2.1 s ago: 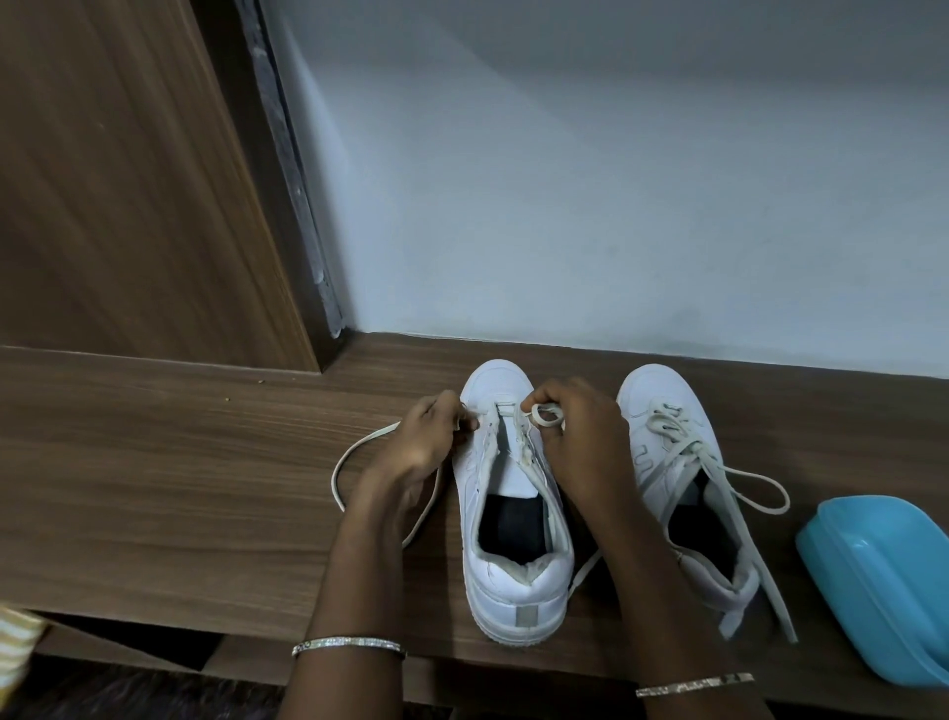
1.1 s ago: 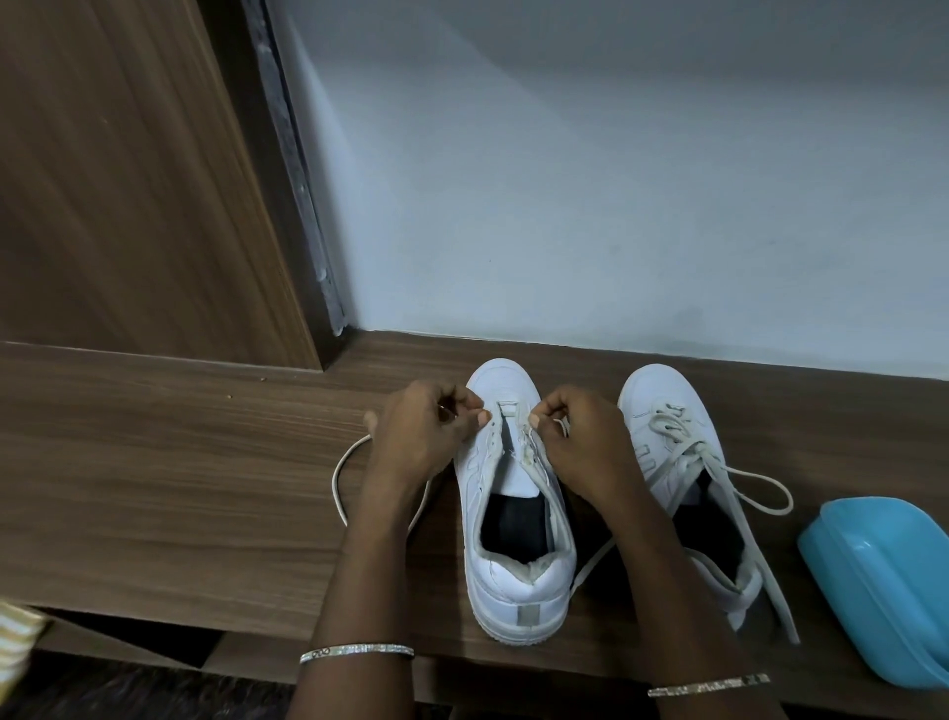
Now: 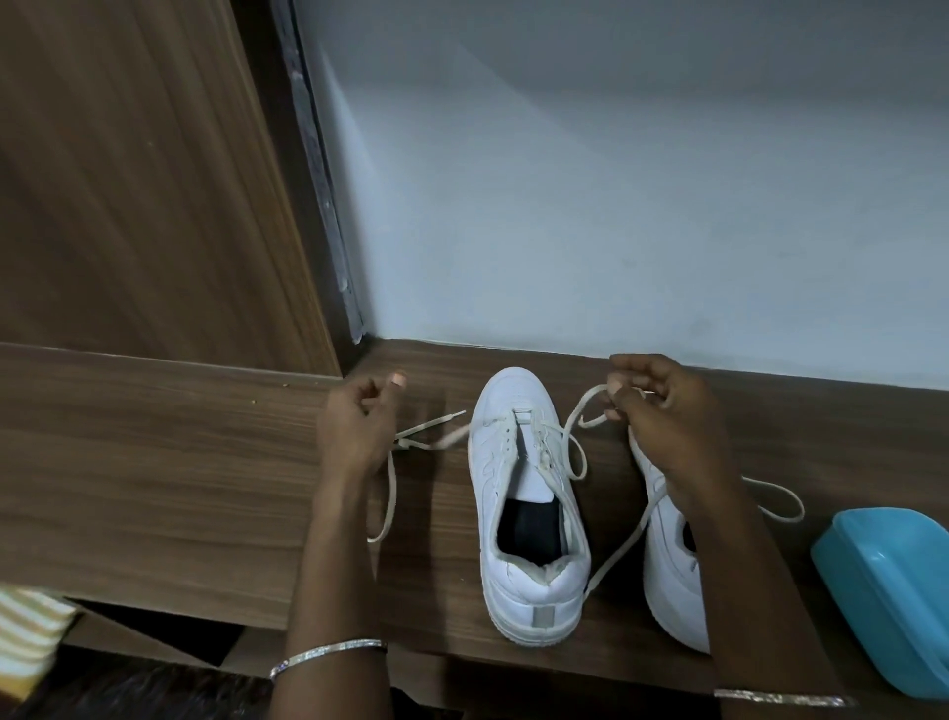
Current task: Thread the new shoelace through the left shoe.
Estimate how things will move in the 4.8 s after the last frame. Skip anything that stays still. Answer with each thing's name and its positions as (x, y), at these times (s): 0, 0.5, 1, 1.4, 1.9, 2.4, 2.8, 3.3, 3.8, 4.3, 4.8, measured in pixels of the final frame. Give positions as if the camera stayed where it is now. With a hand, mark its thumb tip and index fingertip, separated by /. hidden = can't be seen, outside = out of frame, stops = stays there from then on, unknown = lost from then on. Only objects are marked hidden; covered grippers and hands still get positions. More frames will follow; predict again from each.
off-white shoelace: (522, 420) (575, 432) (599, 421) (554, 390) (530, 411) (523, 413) (523, 415) (519, 416) (494, 420) (510, 421) (507, 423)
left hand: (399, 370)/(406, 394) (574, 395)/(589, 376) (611, 403)/(598, 374) (526, 368)/(527, 365) (499, 355)/(512, 368) (490, 427)/(484, 424) (498, 443)/(499, 432) (498, 441)/(501, 431) (409, 378)/(411, 379) (480, 436)/(471, 447) (434, 353)/(421, 387)
right hand: (613, 388)/(608, 362) (596, 385)/(600, 351) (627, 362)/(629, 344) (615, 376)/(625, 360) (540, 403)/(538, 415) (526, 419)/(530, 430) (523, 422)/(526, 448) (510, 422)/(517, 440) (533, 415)/(543, 416) (560, 416)/(571, 395) (519, 445)/(541, 403)

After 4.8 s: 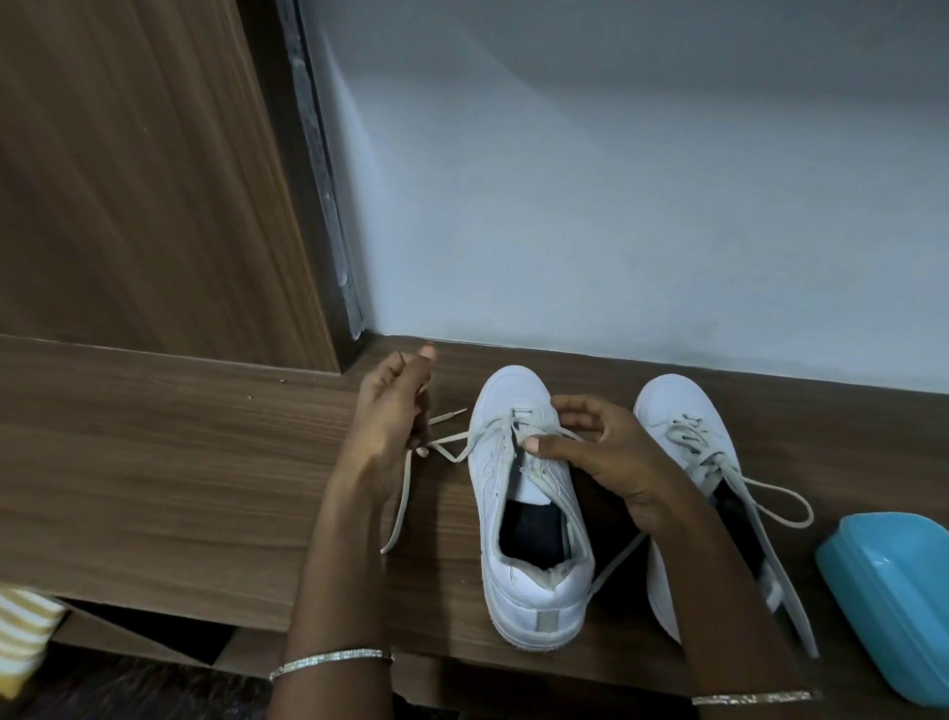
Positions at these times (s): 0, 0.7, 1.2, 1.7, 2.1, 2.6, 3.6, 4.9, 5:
off-white shoelace: (510, 423) (479, 424) (496, 427) (516, 425) stops
left hand: (437, 350)/(424, 385) (419, 348)/(420, 377) (474, 446)/(462, 457) (501, 443)/(501, 430) (490, 427)/(495, 432) (451, 430)/(459, 449) (474, 424)/(476, 444) (496, 436)/(492, 436) (495, 432)/(492, 434)
right hand: (522, 446)/(544, 403) (507, 478)/(537, 403) (512, 475)/(542, 402) (533, 436)/(548, 426) (547, 407)/(541, 435) (542, 405)/(530, 427) (532, 420)/(528, 433) (529, 422)/(526, 417) (527, 424)/(525, 417)

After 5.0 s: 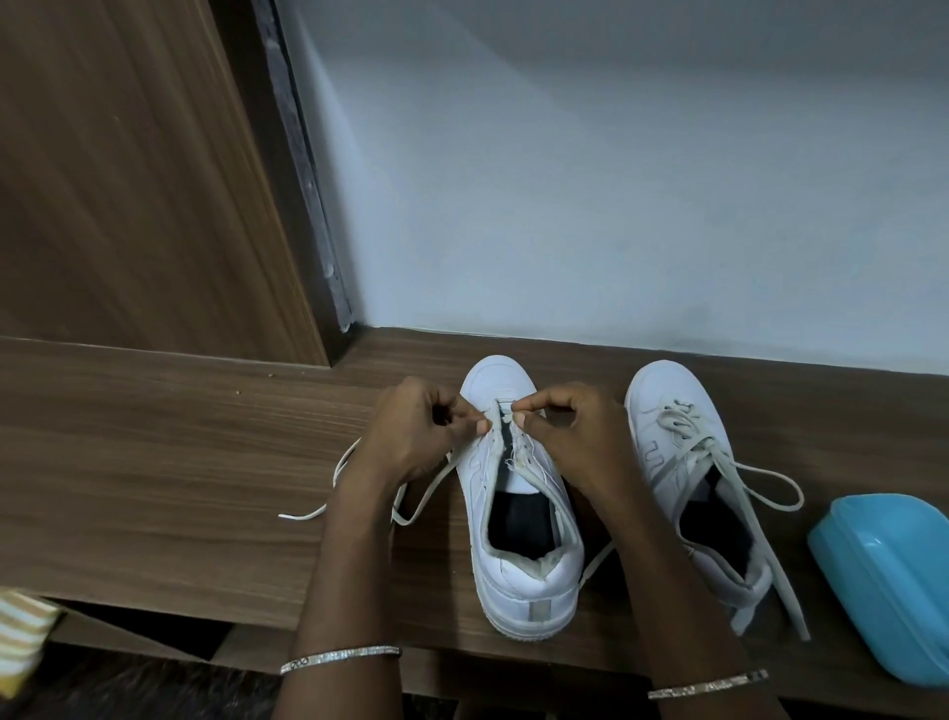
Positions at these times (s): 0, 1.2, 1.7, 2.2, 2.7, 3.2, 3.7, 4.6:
off-white shoelace: (501, 411) (501, 411) (497, 413) (496, 414) (495, 414) (494, 416) (487, 425) (475, 422)
left hand: (484, 422)/(482, 424) (475, 409)/(466, 426) (479, 421)/(482, 414) (461, 429)/(473, 438) (467, 424)/(479, 444) (459, 439)/(472, 467) (450, 411)/(440, 433) (480, 379)/(495, 357)
right hand: (517, 413)/(514, 406) (526, 414)/(513, 409) (532, 412)/(523, 406) (544, 424)/(520, 419) (526, 418)/(521, 415) (526, 427)/(519, 421) (546, 419)/(532, 417) (476, 391)/(475, 401)

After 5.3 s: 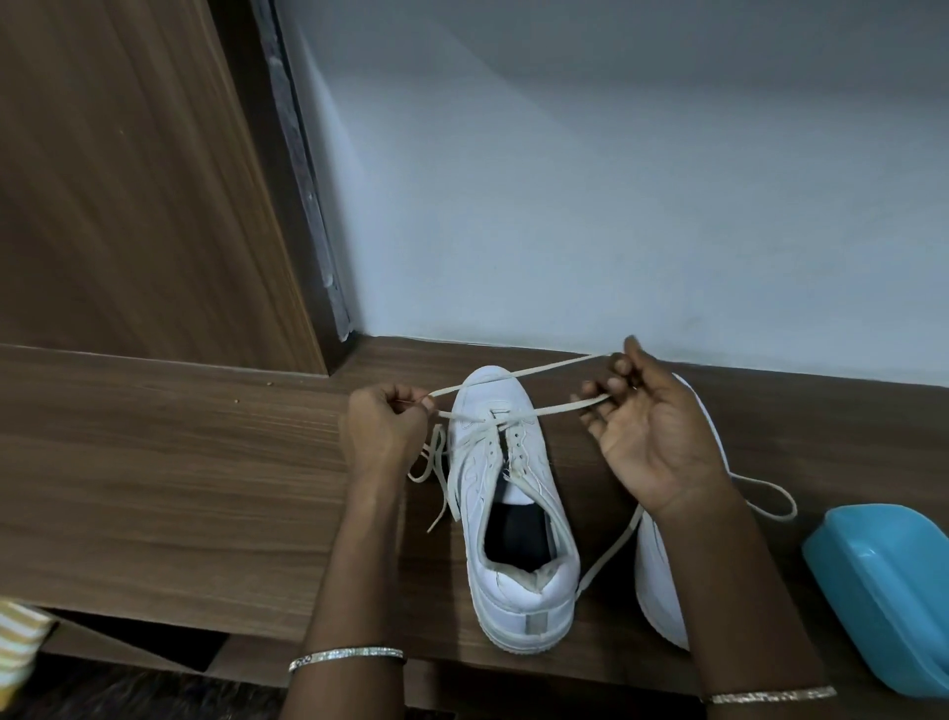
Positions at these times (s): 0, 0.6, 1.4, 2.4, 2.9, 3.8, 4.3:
off-white shoelace: (495, 417) (510, 428) (486, 418) (497, 421) (507, 426) (519, 423) (517, 424)
left hand: (427, 401)/(433, 404) (529, 393)/(541, 381) (366, 399)/(364, 396) (493, 399)/(494, 403) (504, 413)/(496, 423) (514, 425)/(504, 439) (544, 440)/(508, 409)
right hand: (623, 341)/(623, 369) (541, 363)/(541, 407) (589, 367)/(568, 357) (534, 409)/(537, 404) (500, 446)/(524, 434) (545, 423)/(533, 443) (543, 427)/(535, 428)

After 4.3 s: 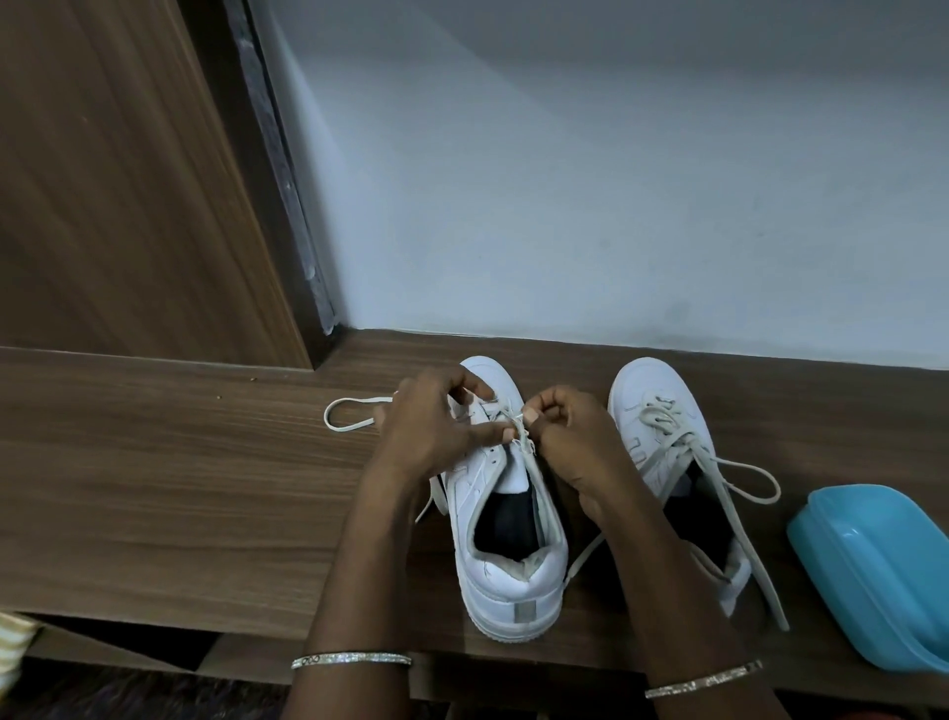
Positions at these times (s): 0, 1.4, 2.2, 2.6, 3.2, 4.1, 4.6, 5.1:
left hand: (530, 429)/(495, 399) (513, 470)/(478, 387) (512, 470)/(479, 387) (493, 457)/(470, 390) (501, 471)/(486, 391) (461, 417)/(461, 443) (445, 411)/(452, 427) (462, 377)/(460, 375)
right hand: (530, 416)/(522, 417) (606, 355)/(627, 383) (574, 369)/(574, 392) (550, 409)/(539, 412) (567, 378)/(559, 397) (514, 423)/(521, 432) (536, 415)/(549, 436) (540, 370)/(576, 366)

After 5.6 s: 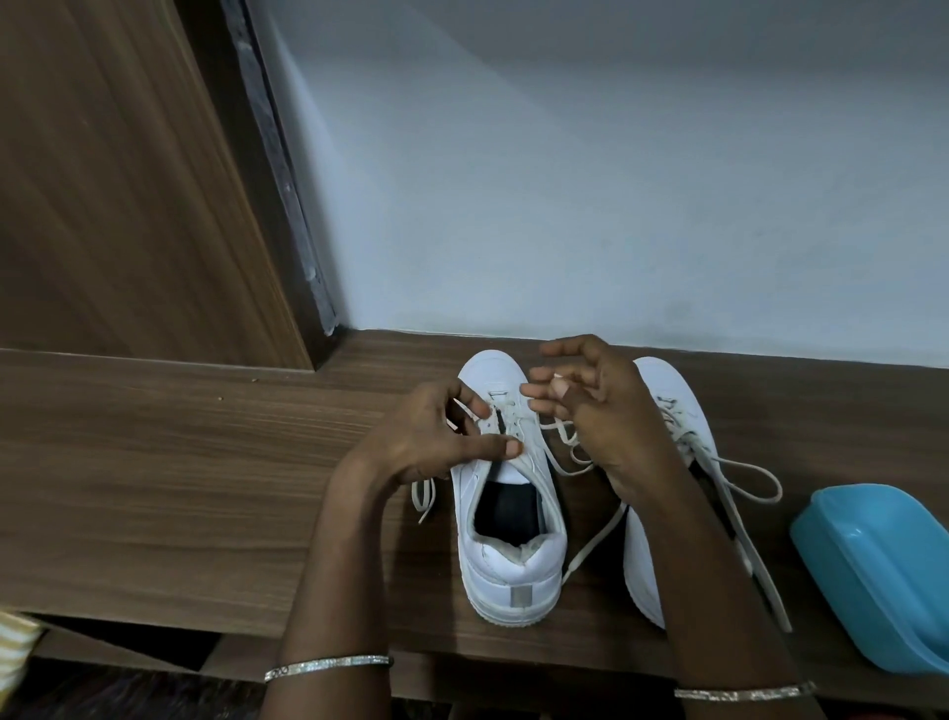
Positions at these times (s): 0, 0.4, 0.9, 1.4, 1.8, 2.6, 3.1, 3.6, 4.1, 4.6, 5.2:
off-white shoelace: (515, 413) (508, 410) (501, 403) (495, 407) (493, 411) (491, 410) (466, 421) stops
left hand: (522, 446)/(487, 418) (495, 445)/(480, 433) (473, 442)/(477, 436) (466, 445)/(481, 435) (465, 445)/(477, 435) (479, 432)/(478, 428) (388, 360)/(392, 366) (453, 421)/(448, 433) (412, 352)/(396, 384) (440, 385)/(443, 400) (446, 393)/(443, 393)
right hand: (563, 380)/(545, 354) (537, 386)/(525, 382) (525, 398)/(512, 412) (503, 410)/(506, 405) (511, 430)/(505, 412) (495, 434)/(505, 418) (487, 430)/(506, 396) (492, 439)/(512, 391) stops

